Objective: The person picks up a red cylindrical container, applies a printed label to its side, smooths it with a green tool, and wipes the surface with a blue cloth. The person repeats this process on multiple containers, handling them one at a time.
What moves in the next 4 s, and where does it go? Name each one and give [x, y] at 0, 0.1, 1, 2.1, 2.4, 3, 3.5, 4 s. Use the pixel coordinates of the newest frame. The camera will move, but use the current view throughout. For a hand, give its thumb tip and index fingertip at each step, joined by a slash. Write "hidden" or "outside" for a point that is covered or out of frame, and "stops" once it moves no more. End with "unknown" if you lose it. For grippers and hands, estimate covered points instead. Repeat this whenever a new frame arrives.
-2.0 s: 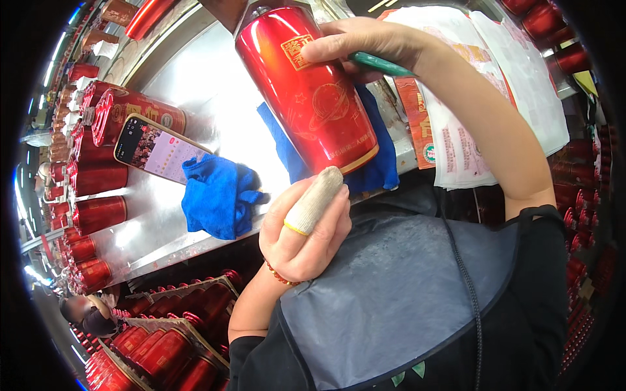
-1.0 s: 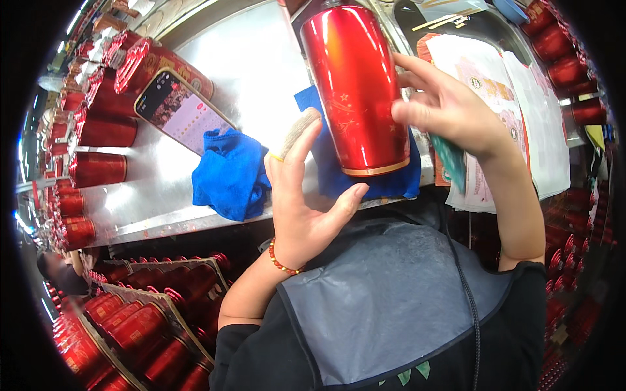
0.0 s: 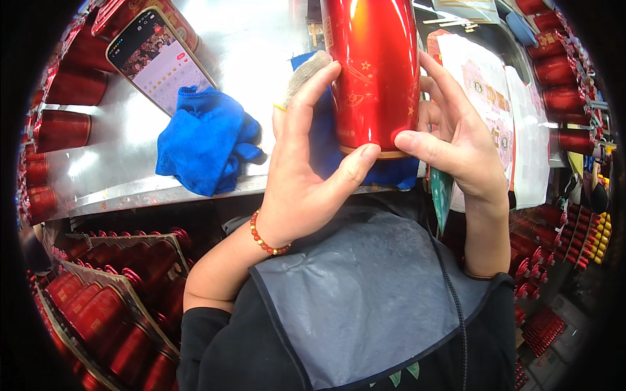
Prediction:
red bottle with gold base rim: [375, 66] [374, 66] [373, 70] [366, 70] [364, 65] [365, 64] [364, 59] [359, 48]
green scraper: [441, 195] [441, 194] [440, 190] [435, 189] [448, 167] [435, 87] [441, 78] [461, 80]
left hand: [361, 151]/[330, 67] [363, 151]/[330, 65] [376, 153]/[323, 66] [338, 188]/[363, 173] [353, 193]/[379, 172] [352, 189]/[375, 174] [358, 188]/[377, 176] [378, 144]/[412, 105]
right hand: [397, 140]/[412, 53] [396, 139]/[413, 53] [396, 140]/[409, 52] [391, 140]/[395, 55] [411, 106]/[394, 51] [365, 24]/[360, 1] [364, 18]/[370, 7] [407, 6]/[387, 13]

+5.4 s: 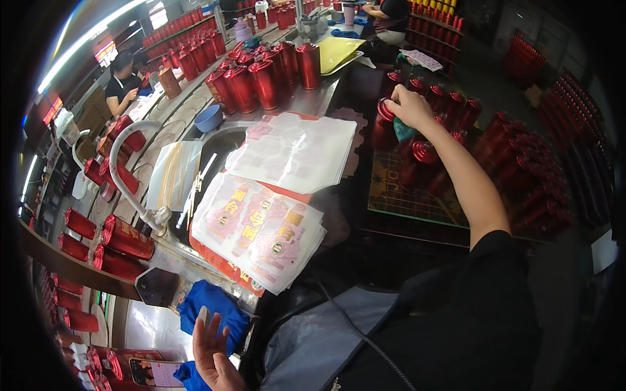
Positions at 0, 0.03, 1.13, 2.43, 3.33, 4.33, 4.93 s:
red bottle: hidden hidden [212, 93] hidden [192, 308] [188, 313] [188, 312]
green scraper: [403, 129] [403, 131] [191, 76] hidden [213, 273] [235, 173] [181, 272]
printed label with gold characters: [227, 207] [227, 207] [227, 207] hidden hidden [215, 218] [114, 324]
left hand: [216, 355]/[199, 324] [214, 356]/[198, 325] [197, 382]/[191, 370] [189, 291]/[153, 257] [165, 300]/[165, 294] [180, 313]/[156, 309] [183, 307]/[155, 307]
right hand: [383, 101]/[395, 96] [384, 104]/[395, 99] [162, 75]/[169, 71] unknown

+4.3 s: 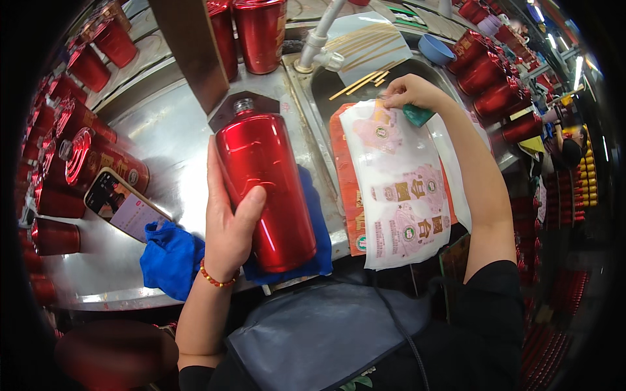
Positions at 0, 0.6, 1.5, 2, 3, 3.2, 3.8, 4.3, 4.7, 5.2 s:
green scraper: [418, 114] [432, 220] [318, 193] [325, 183] [358, 267] [357, 259] [359, 257] [363, 252] [355, 246] [361, 237]
printed label with gold characters: [379, 129] [349, 156] [265, 185] [265, 186] [273, 181] [272, 181] [276, 182] [276, 185] [264, 190] [268, 187]
left hand: [261, 183]/[217, 134] [276, 185]/[220, 132] [294, 225]/[226, 154] [275, 225]/[228, 160] [274, 240]/[240, 179] [272, 241]/[240, 180] [269, 239]/[242, 179] [246, 205]/[225, 162] [250, 125]/[242, 118] [246, 144]/[236, 126]
right hand: [386, 107]/[386, 97] [393, 167]/[371, 117] [275, 148]/[256, 79] [277, 131]/[275, 68] [303, 244]/[303, 165] [302, 228]/[304, 162] [304, 234]/[303, 164] [304, 231]/[299, 163] [291, 216]/[284, 164] [298, 212]/[293, 161]

